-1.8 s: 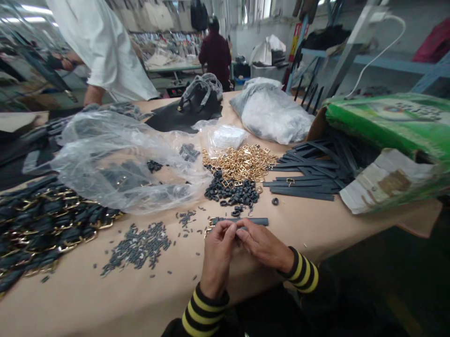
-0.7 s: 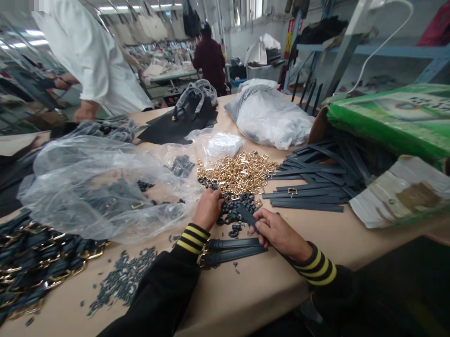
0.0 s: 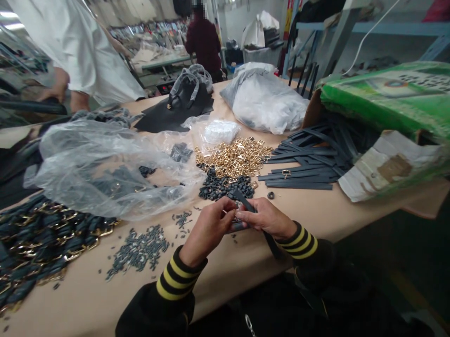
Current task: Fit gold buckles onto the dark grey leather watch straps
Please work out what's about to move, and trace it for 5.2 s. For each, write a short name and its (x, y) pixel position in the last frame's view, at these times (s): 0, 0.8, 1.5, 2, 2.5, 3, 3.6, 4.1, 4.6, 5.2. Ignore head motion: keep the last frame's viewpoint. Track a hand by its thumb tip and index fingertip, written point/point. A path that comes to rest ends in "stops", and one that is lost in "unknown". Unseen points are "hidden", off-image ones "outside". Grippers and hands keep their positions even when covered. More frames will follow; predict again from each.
dark grey leather strap: (258, 220) (260, 235) (250, 242) (238, 237) (229, 240) (231, 238) (228, 239) (228, 238) (240, 246) (244, 247)
gold buckle: (231, 214) (234, 229) (229, 232) (248, 244) (240, 248) (241, 243) (241, 244) (239, 242) (240, 245) (230, 242)
left hand: (238, 212)/(238, 215) (230, 227)/(235, 224) (231, 231)/(232, 224) (244, 240)/(242, 237) (237, 241)/(240, 237) (239, 241)/(240, 239) (239, 240)/(236, 234) (238, 239)/(239, 238) (238, 248)/(241, 236) (240, 244)/(234, 247)
right hand: (235, 214)/(240, 218) (239, 227)/(242, 229) (247, 238)/(245, 238) (248, 240)/(246, 235) (242, 247)/(236, 249) (243, 242)/(243, 244) (241, 243)/(247, 238) (239, 245)/(245, 239) (243, 250)/(246, 242) (247, 248)/(247, 248)

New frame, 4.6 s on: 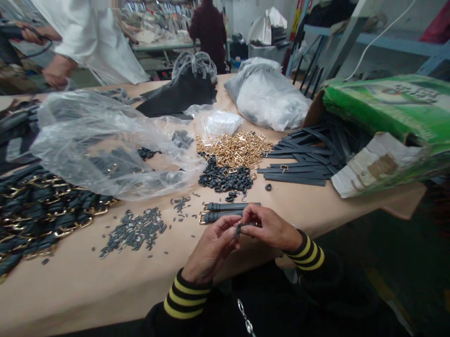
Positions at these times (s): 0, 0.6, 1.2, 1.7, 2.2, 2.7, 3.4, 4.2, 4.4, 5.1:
dark grey leather strap: (238, 228) (242, 230) (245, 214) (242, 211) (239, 214) (240, 215) (242, 214) (246, 232) (245, 234) (241, 235)
gold buckle: (238, 227) (228, 225) (219, 222) (218, 220) (222, 224) (222, 228) (228, 227) (222, 233) (225, 235) (224, 237)
dark grey keeper loop: (268, 187) (268, 187) (268, 187) (268, 186) (243, 215) (241, 220) (236, 224) (251, 231) (249, 234) (243, 235)
left hand: (237, 229)/(240, 220) (238, 227)/(232, 230) (234, 218)/(232, 225) (228, 218)/(228, 222) (232, 221)/(231, 224) (233, 225)/(232, 230) (238, 226)/(240, 224) (239, 230)/(234, 235) (240, 231)/(235, 236) (240, 234)/(235, 238)
right hand: (241, 232)/(244, 225) (245, 230)/(244, 231) (265, 183)/(262, 185) (272, 187)/(270, 190) (240, 218)/(240, 217) (241, 223)/(240, 220) (237, 229)/(237, 228) (254, 238)/(262, 248) (253, 237)/(257, 249) (246, 237)/(253, 246)

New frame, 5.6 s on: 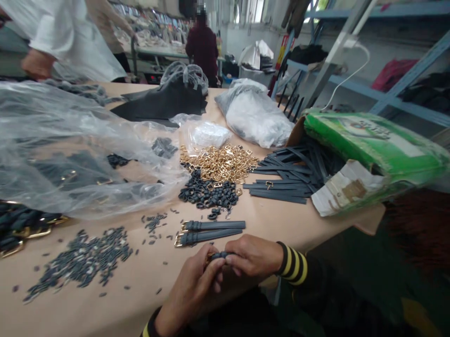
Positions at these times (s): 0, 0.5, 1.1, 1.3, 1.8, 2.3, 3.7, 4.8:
dark grey leather strap: (223, 256) (215, 235) (224, 226) stops
dark grey leather strap: hidden (279, 195) (238, 264) (236, 268) (239, 277) (237, 260) (226, 243) (235, 234)
left hand: (225, 258)/(222, 268) (204, 243)/(201, 240) (213, 241)/(218, 256) (209, 242)/(214, 259) (212, 253)/(214, 251) (198, 234)/(205, 229) (217, 245)/(216, 240) (237, 228)/(239, 234)
right hand: (227, 263)/(233, 270) (265, 196)/(265, 193) (223, 256)/(225, 255) (221, 262)/(223, 260) (216, 268)/(220, 263) (221, 255)/(226, 251) (232, 247)/(235, 259) (238, 237)/(239, 240)

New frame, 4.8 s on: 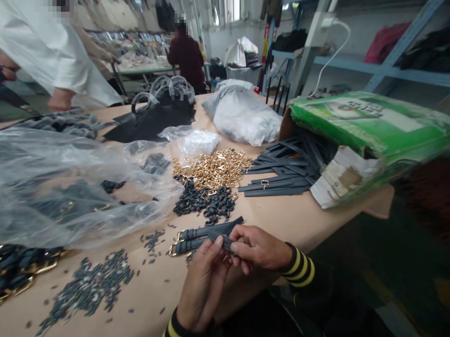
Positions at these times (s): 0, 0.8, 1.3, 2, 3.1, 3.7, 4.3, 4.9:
dark grey leather strap: (228, 244) (286, 211) (259, 245) (228, 253) (226, 257) (219, 262) (226, 262) (222, 280)
gold buckle: (265, 183) (250, 200) (235, 216) (236, 256) (231, 262) (229, 262) (230, 257) (214, 267)
left hand: (228, 238)/(231, 243) (269, 183)/(270, 186) (235, 218)/(236, 222) (235, 251)/(230, 254) (225, 258)/(225, 263) (224, 260)/(224, 257) (216, 268)/(227, 271) (217, 270)/(212, 275)
right hand: (230, 247)/(233, 249) (283, 190)/(284, 194) (247, 232)/(239, 231) (234, 260)/(241, 260) (236, 261)/(235, 265) (229, 265)/(236, 255) (228, 268)/(235, 259) (221, 275)/(225, 267)

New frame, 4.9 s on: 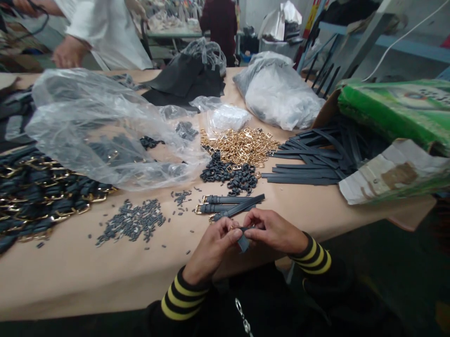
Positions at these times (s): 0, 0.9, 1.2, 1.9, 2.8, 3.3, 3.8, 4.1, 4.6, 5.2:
dark grey leather strap: (243, 240) (237, 216) (236, 215) (235, 215) (238, 219) (238, 220) (242, 226) (241, 225) (241, 226) (246, 232)
gold buckle: (238, 227) (212, 222) (211, 221) (218, 223) (222, 226) (222, 229) (226, 230) (225, 228) (224, 231) (222, 235)
dark grey keeper loop: hidden (232, 193) (232, 194) (238, 212) (242, 222) (237, 226) (241, 228) (241, 225) (239, 229) (254, 232)
left hand: (241, 230)/(234, 234) (226, 218)/(223, 225) (224, 217)/(222, 223) (229, 218)/(228, 223) (234, 225)/(232, 229) (235, 225)/(233, 231) (239, 227)/(236, 233) (237, 226)/(237, 232) (235, 225)/(239, 231) (241, 232)/(235, 236)
right hand: (243, 235)/(246, 230) (236, 191)/(236, 191) (239, 188)/(240, 189) (239, 216)/(239, 214) (240, 224)/(245, 221) (239, 225)/(244, 224) (242, 232)/(245, 228) (242, 227)/(244, 221) (237, 232)/(242, 229) (256, 236)/(262, 245)

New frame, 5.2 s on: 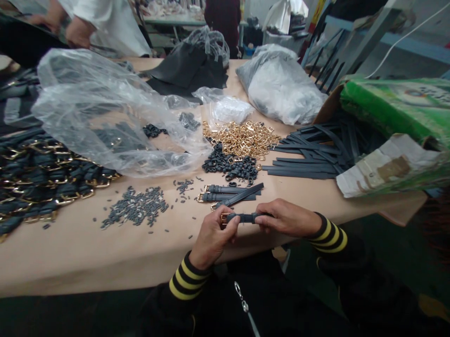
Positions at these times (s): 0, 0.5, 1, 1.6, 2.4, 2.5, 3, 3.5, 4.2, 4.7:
dark grey leather strap: (247, 218) (244, 220) (244, 215) (244, 215) (244, 206) (243, 207) (243, 209) (244, 203) (240, 200) (240, 200)
gold buckle: (224, 220) (228, 222) (227, 219) (230, 216) (235, 210) (235, 209) (238, 205) hidden hidden hidden
dark grey keeper loop: (254, 218) (247, 220) (247, 215) (247, 215) (244, 206) (243, 207) hidden hidden hidden hidden
dark grey leather strap: (301, 174) (301, 174) (301, 174) (301, 174) (301, 174) (301, 174) (301, 174) (300, 173) (263, 229) (260, 223)
left hand: (242, 218)/(236, 221) (244, 220)/(238, 224) (241, 216)/(245, 214) (243, 216)/(242, 215) (238, 204)/(239, 208) (238, 204)/(239, 208) (240, 208)/(243, 208) (232, 203)/(233, 201) (232, 200)/(229, 208) (220, 199)/(217, 205)
right hand: (256, 222)/(262, 230) (250, 221)/(256, 230) (248, 216)/(254, 223) (249, 219)/(255, 224) (243, 211)/(250, 218) (244, 210)/(251, 218) (242, 214)/(252, 218) (273, 174)/(273, 174) (245, 211)/(243, 214) (265, 230)/(249, 208)

